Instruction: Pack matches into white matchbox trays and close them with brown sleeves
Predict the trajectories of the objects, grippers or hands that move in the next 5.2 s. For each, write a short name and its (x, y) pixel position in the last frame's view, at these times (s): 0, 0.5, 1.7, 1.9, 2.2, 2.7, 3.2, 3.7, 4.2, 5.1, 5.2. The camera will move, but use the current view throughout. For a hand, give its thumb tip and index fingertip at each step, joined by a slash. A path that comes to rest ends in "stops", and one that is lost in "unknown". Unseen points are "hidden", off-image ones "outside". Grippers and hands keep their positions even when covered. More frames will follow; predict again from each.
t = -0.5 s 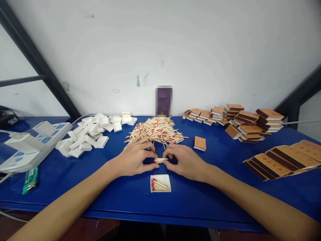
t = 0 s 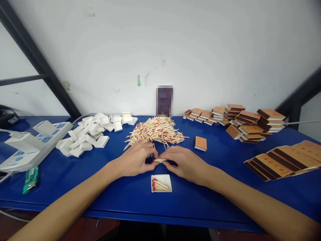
small bunch of red-tipped matches: (160, 161) (159, 162) (160, 182) (161, 181) (160, 181) (160, 184) hidden hidden hidden hidden hidden
single red-tipped match: hidden hidden (160, 163) (160, 163) (161, 163) (158, 163) (159, 164) (161, 166) (164, 168) (163, 171) (161, 178)
left hand: (158, 163)/(156, 162) (155, 163)/(155, 162) (154, 159)/(152, 163) (156, 165)/(158, 163) (156, 162)/(156, 163) (149, 164)/(150, 166) (151, 166)/(152, 167) (154, 169)/(152, 169) (156, 198)/(152, 177) (154, 166)/(148, 165) (152, 166)/(149, 166)
right hand: (165, 162)/(157, 162) (164, 162)/(160, 166) (168, 184)/(169, 190) (167, 183)/(166, 186) (164, 183)/(163, 187) (170, 182)/(171, 188) (173, 169)/(168, 174) (170, 161)/(173, 161) (168, 167)/(170, 170) (173, 172)/(173, 174) (173, 179)/(172, 180)

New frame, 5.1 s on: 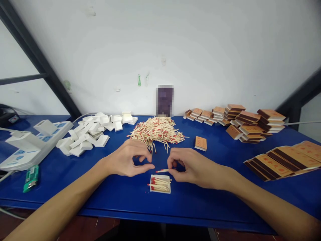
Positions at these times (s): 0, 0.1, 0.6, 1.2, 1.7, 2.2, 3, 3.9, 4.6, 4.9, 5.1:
white matchbox tray: (160, 184) (160, 184) (161, 184) (161, 184) (159, 186) (158, 185) (164, 175) (164, 181) stops
single red-tipped match: (163, 171) (161, 177) hidden hidden hidden hidden hidden hidden hidden hidden hidden
left hand: (154, 165)/(148, 165) (152, 166)/(149, 165) (151, 188)/(154, 174) (154, 187)/(153, 176) (155, 189)/(151, 175) (154, 197)/(149, 176) (146, 149)/(149, 149) (150, 153)/(154, 152) (152, 154)/(158, 151) (152, 155)/(160, 154) (153, 157)/(164, 156)
right hand: (173, 171)/(173, 173) (173, 179)/(172, 180) (172, 178)/(171, 173) (168, 182)/(168, 184) (167, 180)/(161, 179) (167, 181)/(163, 180) (172, 183)/(161, 169) (172, 158)/(163, 157) (169, 158)/(164, 158) (169, 156)/(162, 157) (168, 155)/(161, 156)

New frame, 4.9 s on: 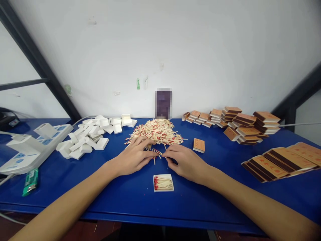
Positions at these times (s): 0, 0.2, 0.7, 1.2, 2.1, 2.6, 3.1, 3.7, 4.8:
small bunch of red-tipped matches: (160, 155) (159, 155) (160, 156) (161, 159) (162, 164) (161, 161) (161, 162) (161, 163) (161, 165)
left hand: (151, 157)/(159, 156) (152, 159)/(163, 158) (149, 154)/(155, 154) (151, 157)/(157, 156) (158, 160)/(156, 159) (150, 155)/(157, 157) (150, 160)/(154, 160) (153, 166)/(160, 161) (147, 154)/(147, 155)
right hand: (168, 158)/(161, 160) (167, 157)/(160, 159) (168, 156)/(162, 156) (170, 158)/(158, 157) (165, 163)/(162, 167) (165, 158)/(164, 161) (165, 162)/(161, 165) (165, 164)/(163, 165) (169, 154)/(167, 156)

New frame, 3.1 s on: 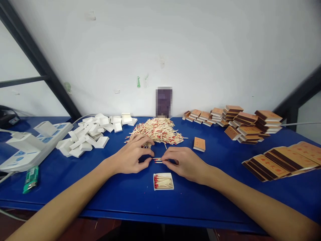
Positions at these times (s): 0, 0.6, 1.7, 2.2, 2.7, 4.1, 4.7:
left hand: (150, 159)/(154, 159) (153, 164)/(159, 159) (147, 153)/(147, 154) (145, 148)/(151, 145) (150, 152)/(156, 149) (143, 155)/(152, 157) (145, 155)/(145, 158)
right hand: (165, 160)/(161, 164) (165, 163)/(163, 163) (169, 153)/(167, 155) (169, 152)/(165, 153) (166, 152)/(156, 150) (166, 156)/(162, 159) (171, 153)/(164, 153)

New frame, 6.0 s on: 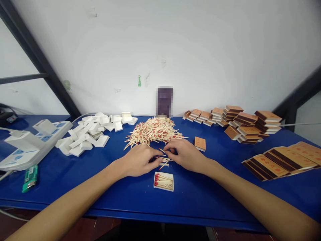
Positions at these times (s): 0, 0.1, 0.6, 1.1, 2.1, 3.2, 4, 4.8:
small bunch of red-tipped matches: (164, 161) (164, 161) (163, 160) (162, 161) (161, 161) (159, 161) (160, 159) (162, 175)
left hand: (161, 159)/(164, 159) (163, 163)/(166, 160) (164, 170)/(160, 156) (158, 166)/(156, 159) (158, 168)/(158, 159) (157, 162)/(158, 162) (155, 159)/(154, 160) (153, 158)/(152, 159)
right hand: (166, 152)/(164, 154) (167, 152)/(164, 154) (165, 165)/(163, 160) (173, 160)/(165, 159) (167, 165)/(164, 160) (164, 161)/(160, 163) (163, 161)/(160, 162) (170, 174)/(166, 178)

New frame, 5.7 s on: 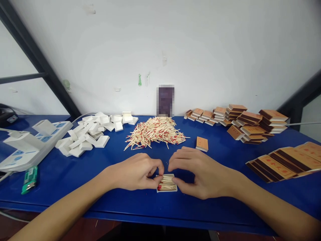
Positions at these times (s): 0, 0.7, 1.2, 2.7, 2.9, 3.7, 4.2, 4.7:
single red-tipped match: hidden hidden hidden hidden (149, 146) (158, 160) (158, 157) (153, 157)
left hand: (159, 181)/(160, 179) (156, 182)/(149, 181) (159, 185)/(148, 180) (145, 145)/(149, 144) (146, 145)/(149, 146) (159, 158)/(161, 159) (160, 159)/(160, 159) (151, 141)/(154, 139)
right hand: (175, 178)/(172, 177) (172, 177)/(175, 181) (169, 175)/(176, 177) (168, 158)/(168, 163) (169, 158)/(168, 163) (174, 156)/(170, 158) (175, 154)/(173, 157) (166, 156)/(160, 157)

